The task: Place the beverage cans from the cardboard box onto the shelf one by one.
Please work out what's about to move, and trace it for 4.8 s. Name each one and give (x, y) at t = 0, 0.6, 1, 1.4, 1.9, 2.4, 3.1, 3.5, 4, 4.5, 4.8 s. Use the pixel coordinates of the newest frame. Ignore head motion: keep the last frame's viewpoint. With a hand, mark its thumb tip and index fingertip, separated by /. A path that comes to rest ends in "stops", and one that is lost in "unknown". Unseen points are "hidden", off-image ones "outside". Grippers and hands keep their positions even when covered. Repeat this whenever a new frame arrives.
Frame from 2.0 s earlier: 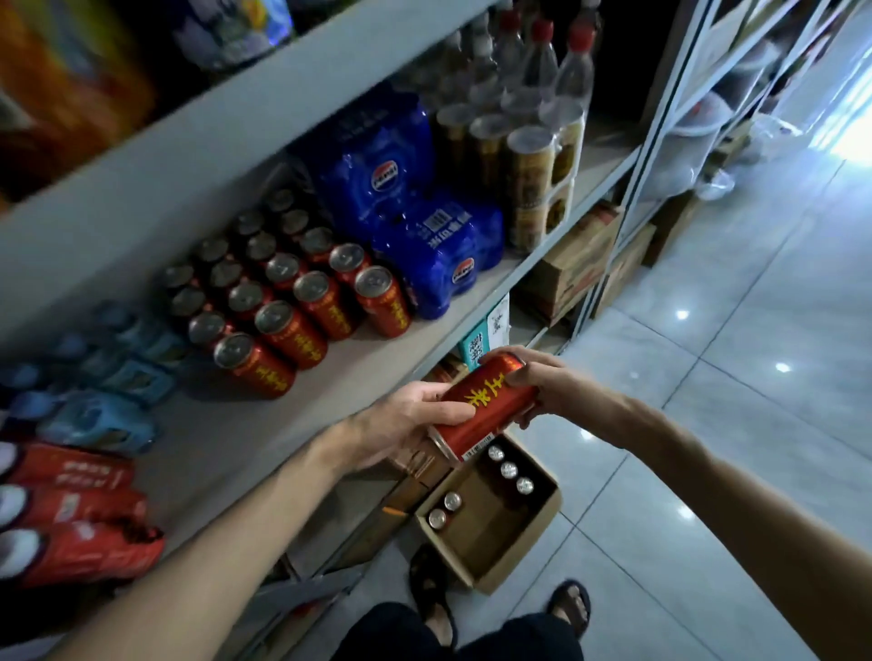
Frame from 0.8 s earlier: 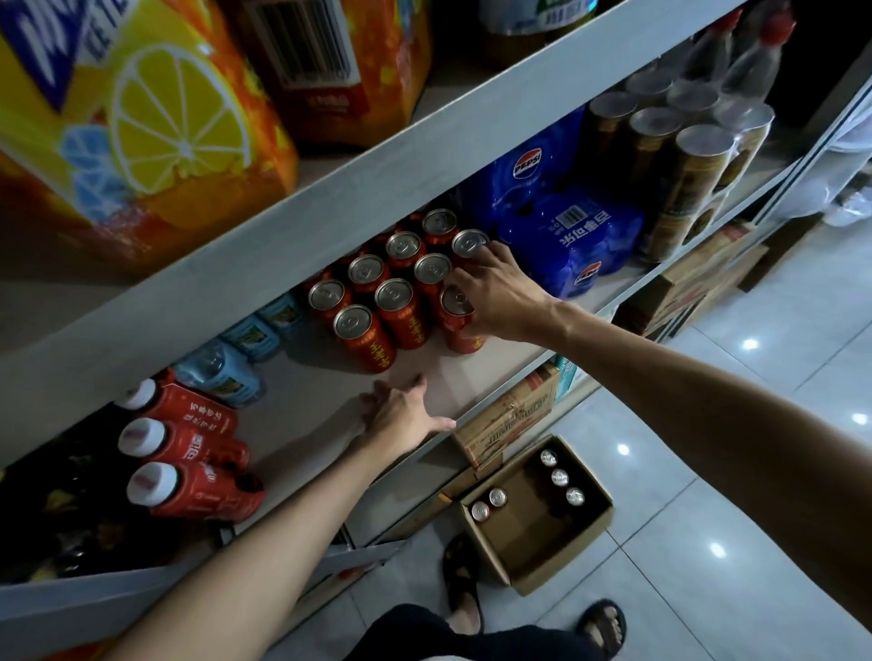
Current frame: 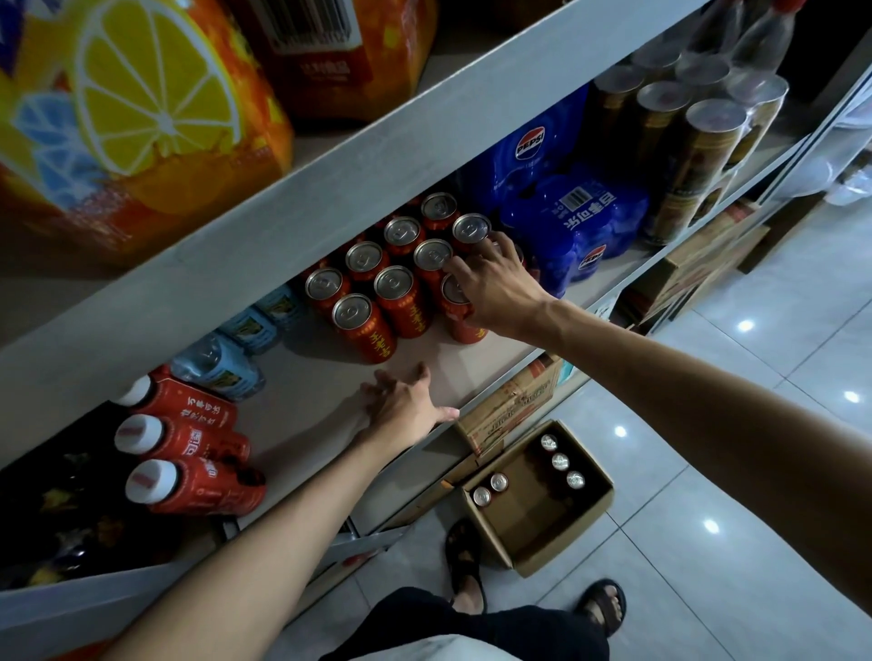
red beverage can: (575, 480) (575, 480) (575, 480) (575, 480) (564, 489) (553, 498) (634, 445) (559, 406) (437, 357) (427, 334) (426, 336)
left hand: (454, 406)/(420, 358) (479, 415)/(477, 372) (568, 489)/(563, 470) (523, 507)/(506, 472) (502, 530)/(491, 476) (525, 518)/(522, 482) (639, 451)/(628, 445) (568, 448)/(555, 409) (447, 442)/(413, 372) (427, 437)/(385, 386) (426, 436)/(386, 386)
right hand: (465, 306)/(449, 258) (546, 365)/(539, 336) (650, 490)/(635, 487) (592, 500)/(588, 489) (572, 479)/(574, 471) (556, 490)/(568, 494) (685, 413)/(662, 426) (592, 384)/(587, 368) (430, 374)/(420, 307) (428, 351)/(412, 293) (434, 342)/(408, 293)

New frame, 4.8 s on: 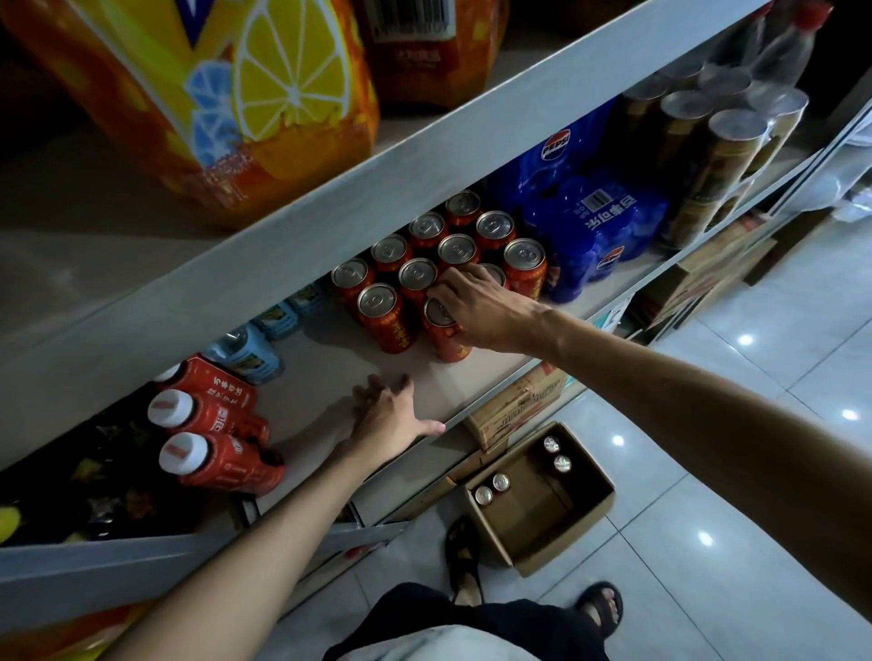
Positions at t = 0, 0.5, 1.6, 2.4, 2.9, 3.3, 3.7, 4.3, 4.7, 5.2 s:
red beverage can: (500, 482) (500, 482) (500, 482) (498, 481) (547, 483) (617, 454) (678, 407) (516, 386) (415, 359) (405, 355)
left hand: (443, 425)/(403, 376) (442, 424)/(403, 373) (549, 494)/(541, 484) (491, 508)/(486, 505) (533, 511)/(515, 473) (622, 480)/(604, 440) (683, 449)/(661, 404) (525, 443)/(509, 378) (433, 420)/(389, 372) (430, 442)/(377, 381)
right hand: (457, 332)/(433, 284) (457, 331)/(437, 287) (617, 502)/(616, 493) (502, 481)/(494, 472) (553, 480)/(559, 473) (630, 427)/(621, 444) (705, 412)/(682, 372) (517, 396)/(498, 333) (416, 369)/(388, 298) (420, 361)/(383, 315)

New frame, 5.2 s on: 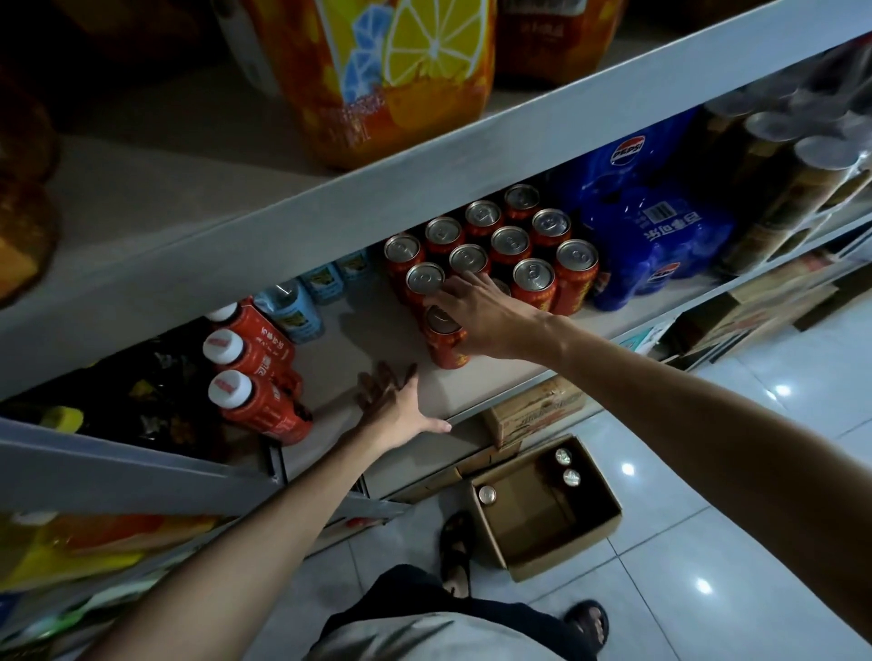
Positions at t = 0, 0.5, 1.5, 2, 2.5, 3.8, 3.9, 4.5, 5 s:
red beverage can: (488, 495) (488, 495) (488, 495) (488, 495) (487, 495) (657, 460) (673, 446) (606, 333) (581, 318)
left hand: (453, 425)/(410, 359) (451, 419)/(417, 361) (463, 421)/(455, 384) (552, 502)/(549, 494) (496, 509)/(475, 501) (681, 503)/(651, 461) (692, 497)/(665, 454) (520, 401)/(492, 369) (490, 398)/(421, 357)
right hand: (458, 344)/(429, 294) (459, 340)/(427, 291) (523, 385)/(523, 324) (625, 533)/(606, 523) (508, 504)/(501, 489) (704, 446)/(688, 450) (718, 441)/(707, 435) (619, 346)/(620, 288) (591, 333)/(574, 275)

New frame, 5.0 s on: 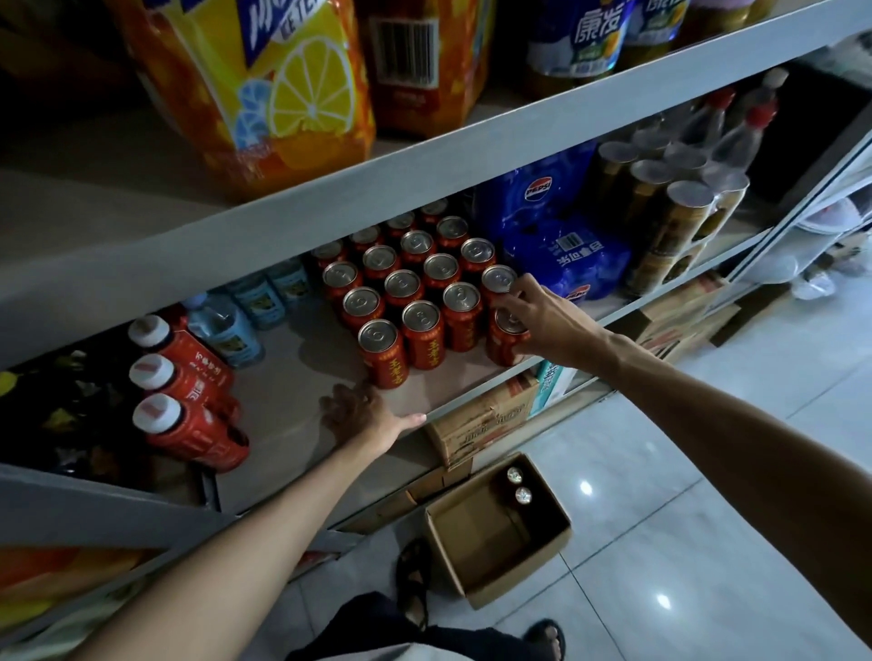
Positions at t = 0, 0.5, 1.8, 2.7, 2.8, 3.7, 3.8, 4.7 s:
red beverage can: (523, 496) (523, 496) (523, 496) (521, 495) (520, 494) (567, 483) (579, 473) (477, 349)
left hand: (425, 413)/(361, 377) (425, 413)/(361, 376) (500, 474)/(495, 444) (477, 514)/(481, 483) (478, 515)/(482, 487) (563, 506)/(550, 483) (580, 493)/(565, 479) (419, 415)/(365, 384)
right hand: (513, 348)/(496, 296) (506, 348)/(483, 300) (592, 460)/(589, 442) (519, 507)/(528, 493) (517, 501)/(527, 490) (583, 470)/(576, 483) (593, 454)/(586, 466) (478, 358)/(464, 297)

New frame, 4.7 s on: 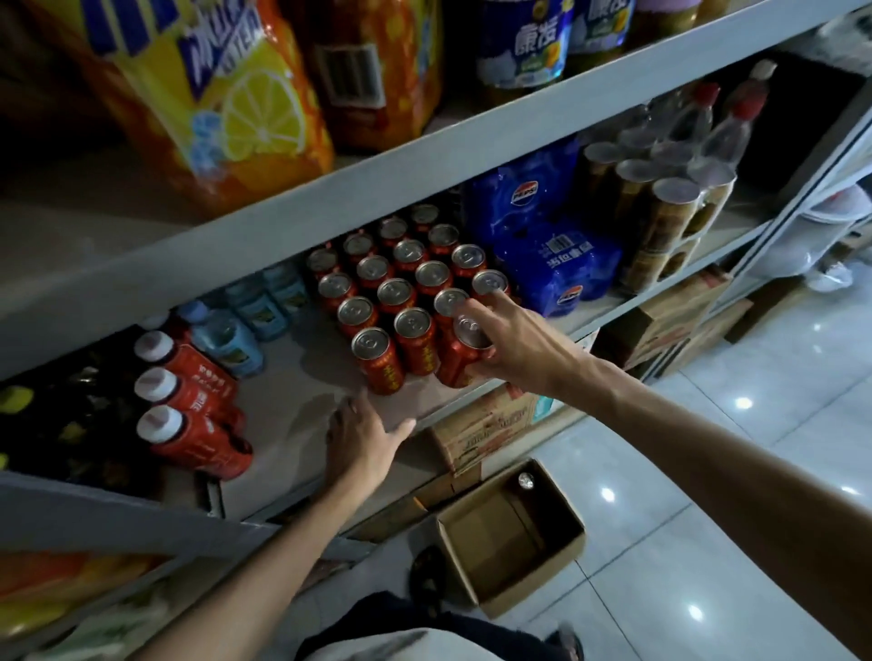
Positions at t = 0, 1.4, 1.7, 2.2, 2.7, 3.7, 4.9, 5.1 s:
red beverage can: (465, 352) (450, 361) (457, 355) stops
red beverage can: (526, 481) (526, 481) (526, 481) (526, 481) (526, 481) (560, 503) (467, 405) (420, 380)
left hand: (414, 420)/(362, 391) (407, 429)/(355, 390) (402, 432)/(392, 405) (517, 521)/(510, 509) (488, 518)/(489, 491) (564, 524)/(561, 499) (483, 447)/(458, 404) (407, 441)/(373, 407)
right hand: (465, 361)/(449, 301) (461, 367)/(436, 322) (475, 380)/(463, 342) (590, 538)/(582, 531) (529, 515)/(535, 494) (570, 501)/(567, 502) (465, 424)/(446, 356) (421, 395)/(396, 333)

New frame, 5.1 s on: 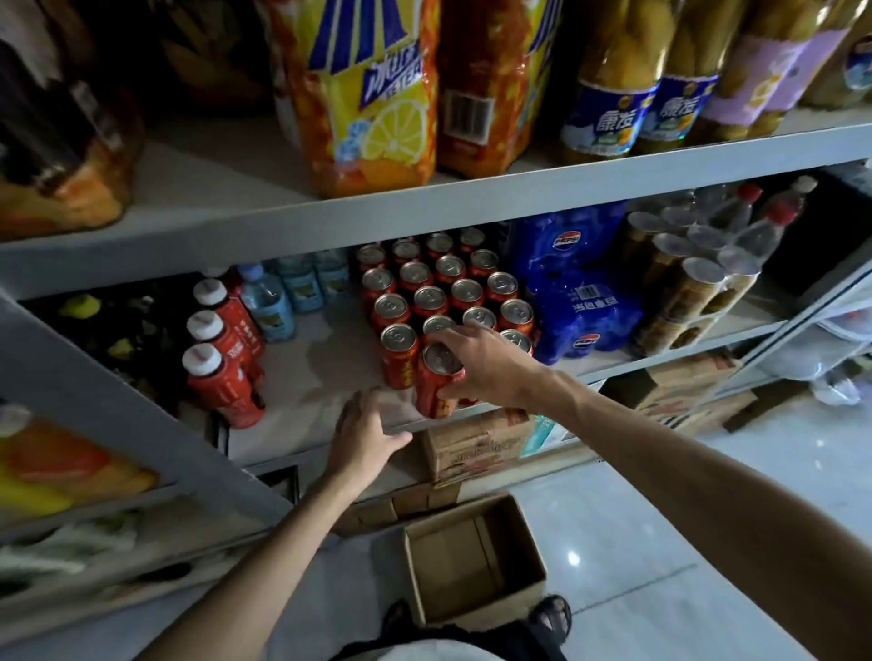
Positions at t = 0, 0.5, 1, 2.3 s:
left hand: (409, 434)/(386, 395) (390, 428)/(361, 409) (404, 428)/(363, 404) (469, 386)/(396, 357)
right hand: (437, 391)/(428, 332) (432, 384)/(416, 331) (433, 390)/(415, 339) (480, 383)/(525, 318)

